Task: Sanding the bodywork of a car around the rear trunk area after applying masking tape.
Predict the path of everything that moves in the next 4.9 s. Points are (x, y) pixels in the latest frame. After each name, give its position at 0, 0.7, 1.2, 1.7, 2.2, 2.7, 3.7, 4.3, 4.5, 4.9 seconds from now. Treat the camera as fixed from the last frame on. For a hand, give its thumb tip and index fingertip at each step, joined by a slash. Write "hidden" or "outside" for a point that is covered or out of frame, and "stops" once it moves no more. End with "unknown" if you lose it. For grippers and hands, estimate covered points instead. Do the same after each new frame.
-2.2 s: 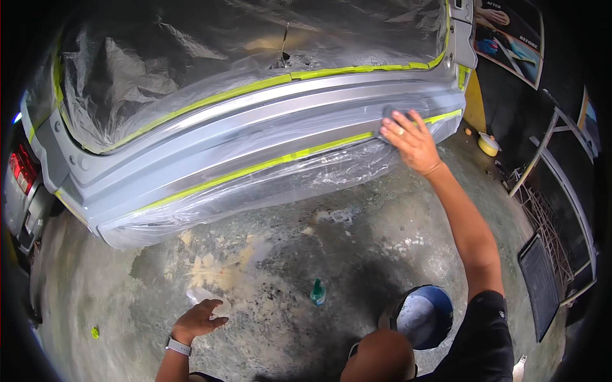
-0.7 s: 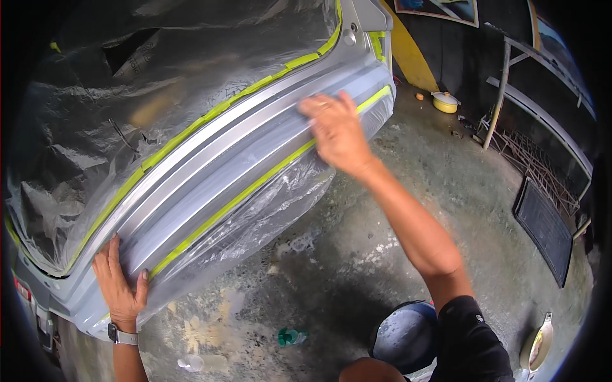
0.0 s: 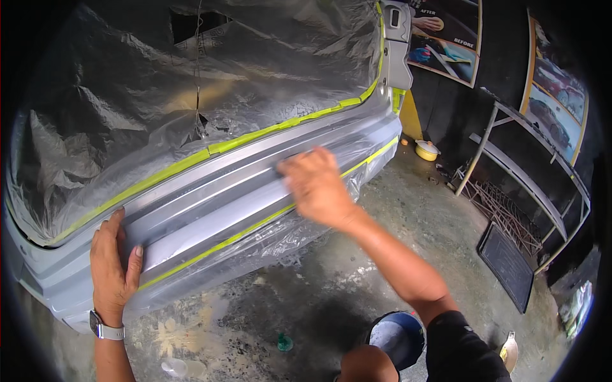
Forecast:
gray sandpaper piece: (285, 168) (362, 121) (273, 158) (344, 134) (215, 179) (355, 125) (239, 171) (303, 158) (208, 200) (250, 188)
left hand: (138, 244)/(120, 206) (139, 249)/(129, 231) (134, 251)/(123, 233) (146, 247)/(132, 232) (147, 239)/(137, 221) (146, 245)/(136, 225) (148, 241)/(138, 221) stops
right hand: (288, 174)/(280, 161) (360, 133)/(356, 118) (289, 167)/(277, 151) (343, 140)/(339, 125) (229, 194)/(214, 171) (356, 131)/(348, 118) (251, 187)/(234, 165) (305, 171)/(292, 151) (214, 217)/(202, 192) (257, 201)/(246, 182)

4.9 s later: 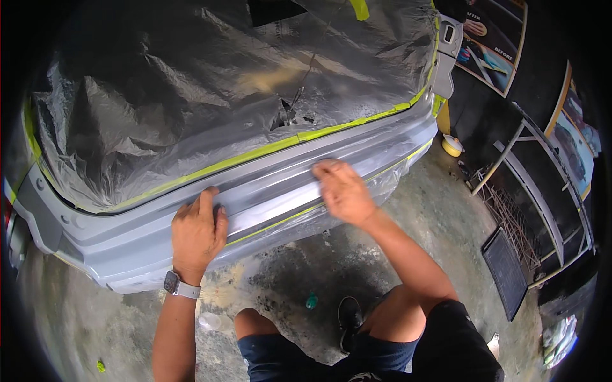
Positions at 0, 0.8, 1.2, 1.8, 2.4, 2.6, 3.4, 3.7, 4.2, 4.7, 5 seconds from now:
gray sandpaper piece: (319, 171) (278, 175) (294, 169) (322, 155) (317, 154) (368, 136) (393, 144) (346, 164) (323, 168) (326, 171) (349, 170)
right hand: (324, 182)/(317, 166) (272, 179)/(279, 166) (287, 179)/(298, 163) (312, 168)/(323, 148) (310, 169)/(320, 149) (357, 150)/(366, 133) (392, 147)/(394, 136) (349, 177)/(339, 159) (333, 179)/(316, 167) (331, 186)/(319, 171) (357, 186)/(346, 170)

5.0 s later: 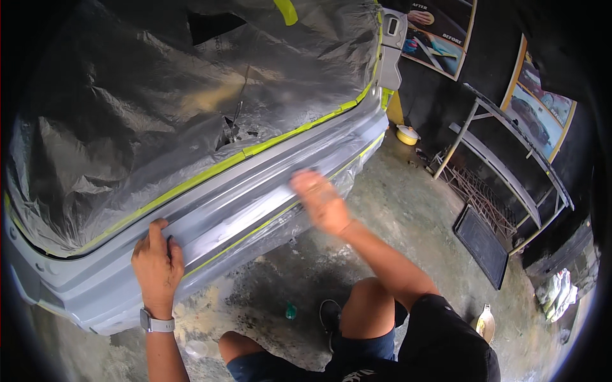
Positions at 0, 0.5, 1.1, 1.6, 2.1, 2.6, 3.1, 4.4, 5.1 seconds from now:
gray sandpaper piece: (301, 178) (226, 225) (282, 187) (224, 241) (170, 269) (170, 268) (302, 190) (351, 144) (348, 157)
left hand: (169, 240)/(165, 221) (169, 236)/(167, 220) (158, 233)/(156, 222) (128, 237)/(124, 232) (130, 240)/(123, 234) (128, 239)/(120, 233) (138, 237)/(129, 229) (131, 252)/(124, 242) (154, 234)/(144, 227)
right hand: (312, 193)/(298, 178) (243, 236)/(220, 227) (293, 201)/(272, 193) (243, 262)/(214, 257) (204, 297)/(166, 280) (207, 293)/(165, 282) (311, 218)/(287, 204) (332, 166)/(350, 137) (341, 172)/(343, 143)

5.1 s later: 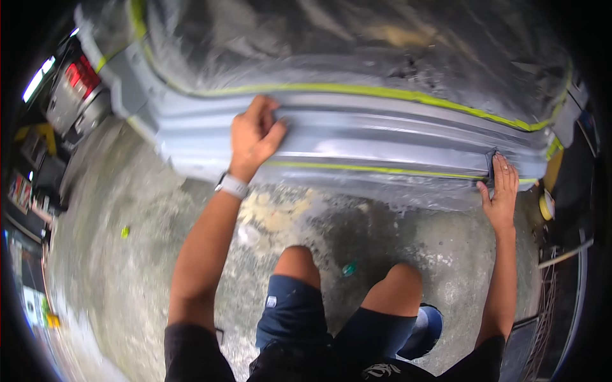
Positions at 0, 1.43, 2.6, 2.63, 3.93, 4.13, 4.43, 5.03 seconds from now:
gray sandpaper piece: (491, 169) (456, 159) (443, 148) (443, 148) (442, 145) (441, 150) (454, 200) (433, 310)
clear plastic water bottle: (251, 236) (251, 250) (255, 87) (263, 83) (384, 74) (295, 88) (212, 120) (390, 97)
left hand: (276, 120)/(271, 110) (263, 254)/(246, 245) (247, 102)/(278, 62) (256, 97)/(289, 58) (397, 90)/(427, 70) (308, 96)/(338, 75) (213, 135)/(240, 98) (402, 113)/(434, 100)
right hand: (478, 178)/(494, 152) (447, 174)/(457, 141) (430, 171)/(448, 141) (429, 171)/(447, 140) (427, 170)/(446, 140) (427, 171)/(444, 143) (453, 207)/(459, 194) (433, 312)/(437, 308)

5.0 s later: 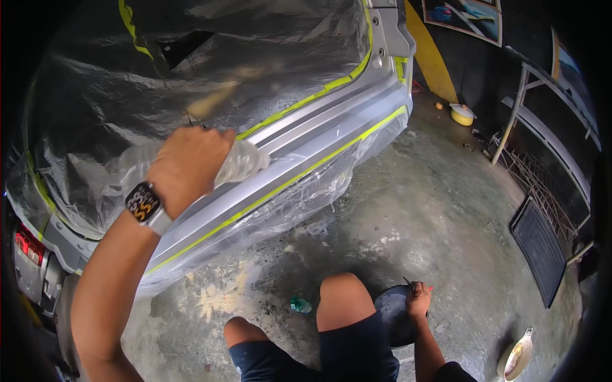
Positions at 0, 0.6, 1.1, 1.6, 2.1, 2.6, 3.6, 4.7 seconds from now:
gray sandpaper piece: (410, 285) (410, 283) (414, 281) (412, 283) (407, 285) (409, 285) (410, 207) (332, 292)
clear plastic water bottle: (196, 164) (168, 191) (119, 273) (173, 181) (255, 117) (170, 282) (222, 355) hidden
dark blue bucket: (396, 315) (396, 315) (396, 315) (396, 315) (396, 315) (393, 315) (390, 239) (397, 236)
left hand: (202, 172)/(217, 144) (169, 204)/(178, 165) (123, 284)/(120, 254) (173, 191)/(187, 155) (258, 129)/(271, 95) (189, 293)/(170, 266) (228, 355)/(213, 356) (226, 350)/(219, 346)
right hand: (412, 287)/(413, 281) (411, 287)/(412, 280) (413, 287)/(414, 279) (412, 289)/(414, 280) (409, 290)/(412, 281) (407, 285)/(410, 281) (411, 206)/(415, 206) (330, 278)/(327, 275)

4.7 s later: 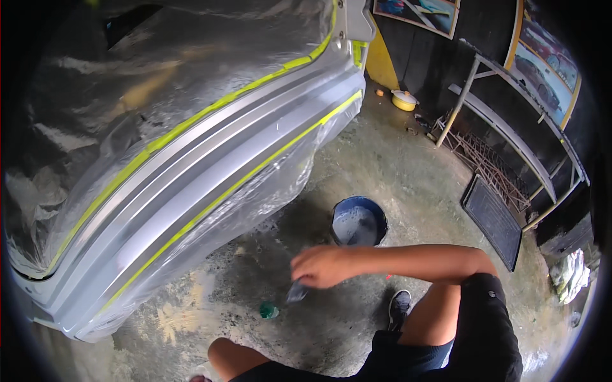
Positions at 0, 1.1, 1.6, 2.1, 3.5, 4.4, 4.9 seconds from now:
gray sandpaper piece: (297, 291) outside outside hidden hidden hidden hidden
black sanding block: hidden hidden hidden (352, 218) (355, 221) (312, 81) (340, 63)
left hand: (209, 379)/(200, 376) (170, 73)/(137, 63) unknown
right hand: (303, 281)/(298, 278) (353, 264)/(348, 251) (356, 243)/(347, 233) (365, 223)/(355, 218) (360, 222)/(354, 219) (315, 93)/(301, 75) (343, 70)/(332, 63)

